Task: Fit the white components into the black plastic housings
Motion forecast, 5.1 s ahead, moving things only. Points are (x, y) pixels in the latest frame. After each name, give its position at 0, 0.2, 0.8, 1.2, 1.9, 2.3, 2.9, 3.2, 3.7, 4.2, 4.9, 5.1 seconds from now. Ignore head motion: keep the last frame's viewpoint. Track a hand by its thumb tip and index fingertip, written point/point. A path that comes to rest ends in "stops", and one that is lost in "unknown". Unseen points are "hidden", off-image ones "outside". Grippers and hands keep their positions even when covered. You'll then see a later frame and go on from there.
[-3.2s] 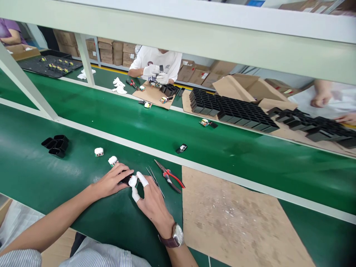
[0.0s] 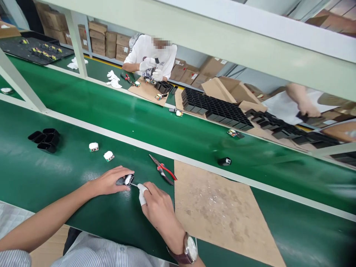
black plastic housing: (123, 180) (122, 181) (121, 180) (121, 180) (125, 176) (127, 177) (124, 172) (125, 172) (129, 175) (137, 176) (177, 160) (145, 123)
white plug component: (129, 179) (128, 179) (126, 179) (127, 179) (129, 177) (130, 176) (129, 175) (130, 174) (133, 175) (141, 176) (165, 158) (138, 121)
metal tweezers: (137, 186) (138, 187) (137, 184) (136, 185) (139, 178) (141, 178) (149, 179) (149, 179) (146, 174) (148, 167) stops
left hand: (128, 188)/(135, 173) (129, 189)/(135, 173) (129, 191)/(135, 174) (129, 189)/(136, 174) (127, 180)/(133, 167) (129, 175)/(132, 167) (128, 182)/(132, 168) (127, 181)/(132, 168) (127, 184)/(133, 174) (126, 180)/(132, 180) (126, 146)/(123, 144) (119, 123)/(116, 122)
right hand: (150, 197)/(142, 197) (150, 196)/(141, 197) (149, 191)/(143, 195) (148, 191)/(141, 194) (146, 183)/(139, 177) (146, 182)/(141, 176) (133, 183)/(127, 175) (134, 183)/(130, 175) (153, 182)/(144, 171) (147, 174)/(141, 166) (155, 176)/(147, 169) (155, 178)/(147, 170)

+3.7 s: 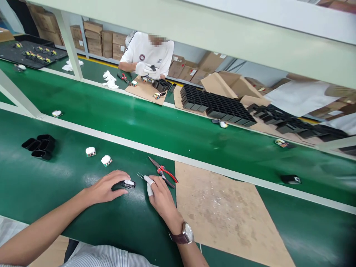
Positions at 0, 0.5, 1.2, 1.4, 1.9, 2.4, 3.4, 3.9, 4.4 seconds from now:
black plastic housing: (125, 184) (132, 186) (173, 174) (137, 130) (140, 140) stops
white plug component: (130, 183) (136, 185) (159, 171) (130, 128) (136, 136) stops
metal tweezers: (145, 179) (152, 174) (158, 174) (155, 174) (156, 173) (150, 174) (143, 179) stops
black plastic housing: (41, 154) (41, 154) (41, 154) (41, 154) (41, 154) (41, 154) (110, 178) (114, 176) (118, 180)
white plug component: (106, 160) (106, 160) (106, 160) (106, 160) (106, 160) (106, 160) (129, 177) (129, 178) (127, 181)
white plug component: (57, 113) (57, 113) (57, 113) (57, 113) (88, 121) (89, 156) (89, 153) stops
left hand: (125, 190)/(131, 180) (124, 187)/(130, 186) (123, 150)/(120, 148) (115, 125)/(113, 125) (90, 121)/(88, 112) (86, 149)/(83, 138) (112, 184)/(123, 168) (118, 185)/(122, 162) (120, 185)/(126, 165)
right hand: (153, 186)/(143, 175) (146, 178)/(140, 170) (154, 180)/(146, 172) (155, 182)/(147, 173) (155, 183)/(146, 173) (151, 179)/(145, 174) (129, 187)/(128, 175) (134, 183)/(131, 172) (132, 187)/(131, 172)

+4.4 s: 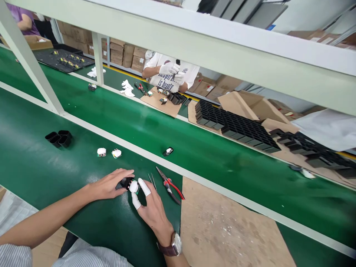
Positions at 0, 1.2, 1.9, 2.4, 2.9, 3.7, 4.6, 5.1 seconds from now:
metal tweezers: (152, 182) (152, 182) (152, 182) (152, 182) (149, 185) (139, 188) stops
left hand: (125, 189)/(134, 170) (125, 191)/(134, 172) (128, 189)/(132, 172) (128, 190)/(132, 171) (128, 191)/(133, 184) (127, 189)/(132, 174) stops
right hand: (137, 193)/(139, 178) (130, 194)/(130, 185) (133, 190)/(130, 178) (133, 190)/(125, 181) (156, 192)/(151, 182) (148, 194)/(139, 186) (150, 194)/(142, 193) (147, 194)/(139, 193)

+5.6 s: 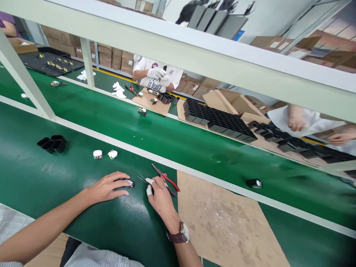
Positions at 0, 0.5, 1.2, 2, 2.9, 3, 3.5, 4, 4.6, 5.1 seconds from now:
metal tweezers: (145, 179) (144, 179) (151, 177) stops
black plastic housing: (127, 183) (135, 182) (142, 149) (151, 141) stops
white plug component: (131, 183) (139, 182) (140, 149) (152, 139) stops
black plastic housing: (58, 145) (58, 145) (58, 145) (58, 145) (60, 145) (59, 147) (122, 173) (126, 173) (122, 176) (127, 179)
white plug component: (112, 154) (112, 154) (112, 154) (112, 154) (115, 160) (120, 168) (132, 180) (140, 180) (141, 181) (136, 183)
left hand: (126, 192)/(131, 184) (129, 189)/(131, 188) (128, 146)/(124, 144) (101, 141)/(100, 135) (64, 150)/(63, 149) (64, 150)/(62, 150) (121, 177)/(118, 177) (125, 177)/(133, 167) (126, 179)/(133, 171) (125, 186)/(133, 167)
right hand: (152, 185)/(146, 180) (146, 183)/(143, 175) (155, 187)/(148, 183) (155, 184)/(148, 179) (115, 163)/(114, 162) (120, 171)/(119, 167) (138, 186)/(135, 174) (143, 185)/(143, 175) (144, 187)/(143, 177) (140, 190)/(142, 178)

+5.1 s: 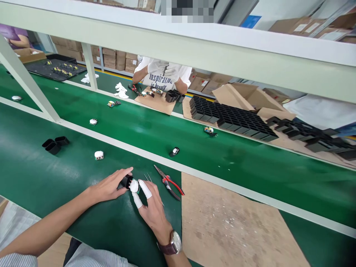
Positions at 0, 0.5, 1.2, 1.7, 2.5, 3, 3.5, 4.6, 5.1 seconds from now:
black plastic housing: (126, 181) (126, 182) (127, 183) (129, 185) (132, 192) (134, 189) (127, 188) stops
white plug component: (93, 121) (93, 121) (93, 121) (93, 121) (128, 134) (115, 159) (110, 159) stops
left hand: (125, 187)/(132, 168) (126, 188)/(133, 168) (128, 188)/(135, 171) (129, 190)/(137, 174) (129, 135)/(130, 128) (117, 165)/(121, 153) (129, 195)/(139, 177) (128, 193)/(136, 174) (130, 195)/(136, 176)
right hand: (138, 193)/(139, 180) (137, 192)/(139, 178) (138, 193)/(137, 177) (140, 194)/(137, 178) (135, 194)/(140, 180) (135, 193)/(137, 181) (134, 197)/(133, 186) (136, 196)/(129, 186) (154, 191)/(154, 179)

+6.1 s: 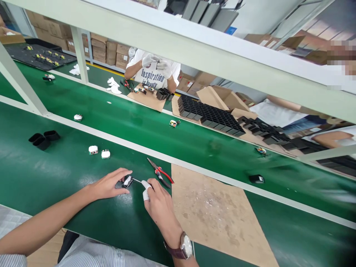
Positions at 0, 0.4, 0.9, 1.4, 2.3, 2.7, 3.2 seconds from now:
metal tweezers: (140, 182) (138, 181) (137, 181) (137, 181) (143, 174) (137, 173) (142, 168)
black plastic housing: (123, 182) (124, 181) (123, 182) (123, 183) (124, 181) (127, 179) (115, 123)
white plug component: (128, 181) (128, 181) (128, 182) (128, 182) (130, 179) (131, 179) (114, 123)
left hand: (127, 191)/(132, 173) (127, 190)/(132, 173) (127, 190)/(133, 173) (129, 191)/(133, 173) (125, 184)/(131, 182) (128, 184)/(131, 187) (117, 123)/(115, 124)
right hand: (151, 191)/(143, 187) (149, 190)/(143, 189) (147, 190)/(141, 190) (146, 190)/(140, 190) (154, 183)/(147, 174) (142, 178)/(140, 170) (151, 183)/(145, 179)

